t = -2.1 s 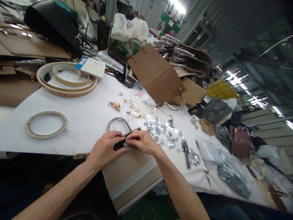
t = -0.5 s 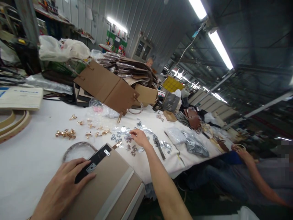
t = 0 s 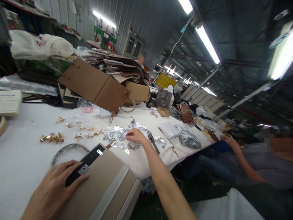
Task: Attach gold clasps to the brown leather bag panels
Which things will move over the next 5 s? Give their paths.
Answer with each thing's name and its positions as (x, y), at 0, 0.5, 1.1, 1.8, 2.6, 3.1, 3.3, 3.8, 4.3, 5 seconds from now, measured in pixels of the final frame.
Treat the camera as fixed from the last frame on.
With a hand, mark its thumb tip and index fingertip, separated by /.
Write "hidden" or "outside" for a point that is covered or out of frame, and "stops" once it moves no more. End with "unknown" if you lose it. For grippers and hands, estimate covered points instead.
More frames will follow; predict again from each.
beige bag panel with handle and black strip: (103, 188) (94, 204) (89, 210) (89, 211) (94, 206) (96, 197) (98, 199) (99, 198) (98, 196) (95, 197)
dark flat metal tool: (154, 144) (154, 144) (154, 144) (154, 144) (154, 144) (152, 139) (154, 142) (139, 140) (119, 148) (111, 142)
small silver backing plate: (127, 136) (122, 132) (55, 196) (47, 207) hidden hidden hidden hidden hidden hidden
left hand: (83, 176)/(84, 164) (61, 206)/(52, 193) (52, 207)/(52, 202) (58, 210)/(50, 201) (53, 211)/(56, 191) (91, 178)/(99, 158) (100, 173)/(101, 158) (99, 173)/(103, 160) (100, 174)/(101, 160) (99, 175)/(100, 163)
right hand: (127, 138)/(127, 136) (120, 135)/(122, 133) (53, 195)/(56, 193) (49, 205)/(46, 207) (53, 204)/(53, 198) (148, 138)/(149, 137) (151, 144)/(153, 142) (140, 133)/(136, 137) (118, 136)/(118, 148) (103, 129)/(107, 139)

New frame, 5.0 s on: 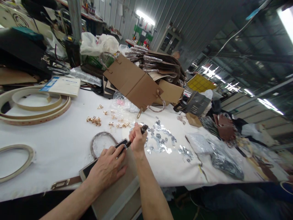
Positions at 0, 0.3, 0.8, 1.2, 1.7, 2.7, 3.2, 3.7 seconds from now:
beige bag panel with handle and black strip: (119, 183) (119, 185) (120, 186) (120, 190) (119, 190) (118, 187) (117, 187) (116, 186)
dark flat metal tool: (136, 137) (131, 137) (134, 141) (136, 156) (129, 163) (130, 154) (121, 150) (111, 146)
left hand: (123, 165)/(126, 153) (124, 164)/(126, 153) (125, 164)/(124, 152) (115, 165)/(114, 152) (113, 164)/(115, 155) (109, 161)/(111, 154) stops
right hand: (135, 123)/(136, 134) (128, 125)/(129, 136) (134, 129)/(136, 140) (140, 145)/(140, 155) (136, 152)/(134, 164) (131, 141)/(133, 154) unknown

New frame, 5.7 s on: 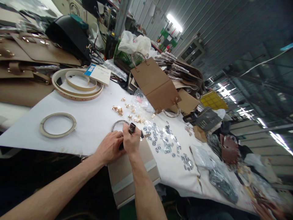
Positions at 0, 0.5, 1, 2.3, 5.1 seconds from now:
beige bag panel with handle and black strip: (131, 169) (132, 169) (131, 168) (133, 166) (126, 163)
dark flat metal tool: (130, 133) (135, 143) (151, 154) (120, 153) hidden
left hand: (126, 148)/(126, 144) (128, 149)/(129, 142) (115, 158)/(120, 142) (112, 155)/(121, 149) outside
right hand: (125, 125)/(128, 135) (137, 133)/(138, 144) (153, 147)/(150, 159) (117, 145)/(114, 156) (130, 153)/(129, 145)

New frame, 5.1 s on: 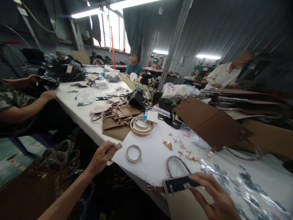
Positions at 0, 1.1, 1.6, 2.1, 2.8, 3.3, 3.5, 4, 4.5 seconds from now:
beige bag panel with handle and black strip: (190, 205) outside stops
long beige tape strip: (114, 153) (153, 183) (140, 196) (144, 196) (140, 182) (142, 183) (139, 184) (156, 210) (149, 194)
right hand: (194, 189)/(192, 179) (163, 211)/(158, 207) (213, 186)/(213, 186) (204, 183)/(204, 182) (203, 182)/(202, 178) (182, 202)/(179, 198) (181, 204)/(178, 202) outside (194, 185)/(195, 185)

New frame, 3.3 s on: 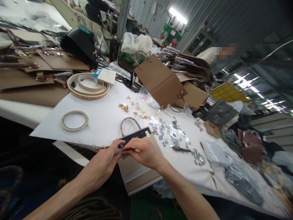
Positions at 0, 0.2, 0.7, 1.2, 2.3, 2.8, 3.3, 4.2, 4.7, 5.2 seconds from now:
long beige tape strip: (73, 154) (69, 156) (94, 172) (91, 159) (85, 158) (84, 157) (85, 157) (87, 154) (103, 151) (109, 156)
left hand: (122, 152)/(126, 142) (120, 155)/(123, 154) (111, 150)/(112, 154) (125, 156)/(126, 153) (113, 154)/(118, 151) (114, 154)/(118, 151) (114, 153)/(118, 151) (111, 153)/(114, 141) (107, 157)/(113, 137) (111, 160)/(114, 165)
right hand: (124, 154)/(121, 152) (123, 156)/(120, 155) (127, 175)/(122, 183) (139, 137)/(139, 137) (122, 146)/(119, 148) (121, 145)/(120, 146) (121, 145)/(120, 146) (122, 151)/(122, 144) (108, 155)/(102, 154) (116, 158)/(111, 158)

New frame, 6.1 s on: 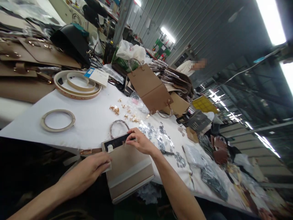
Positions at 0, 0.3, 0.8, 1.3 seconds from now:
long beige tape strip: (72, 161) (68, 167) (69, 165) (72, 163)
left hand: (112, 162)/(113, 169) (112, 156)/(114, 161) (111, 153)/(114, 158) (112, 152)/(114, 154)
right hand: (127, 142)/(127, 143) (124, 142)/(124, 143) (123, 140)/(123, 137) (112, 163)/(123, 139)

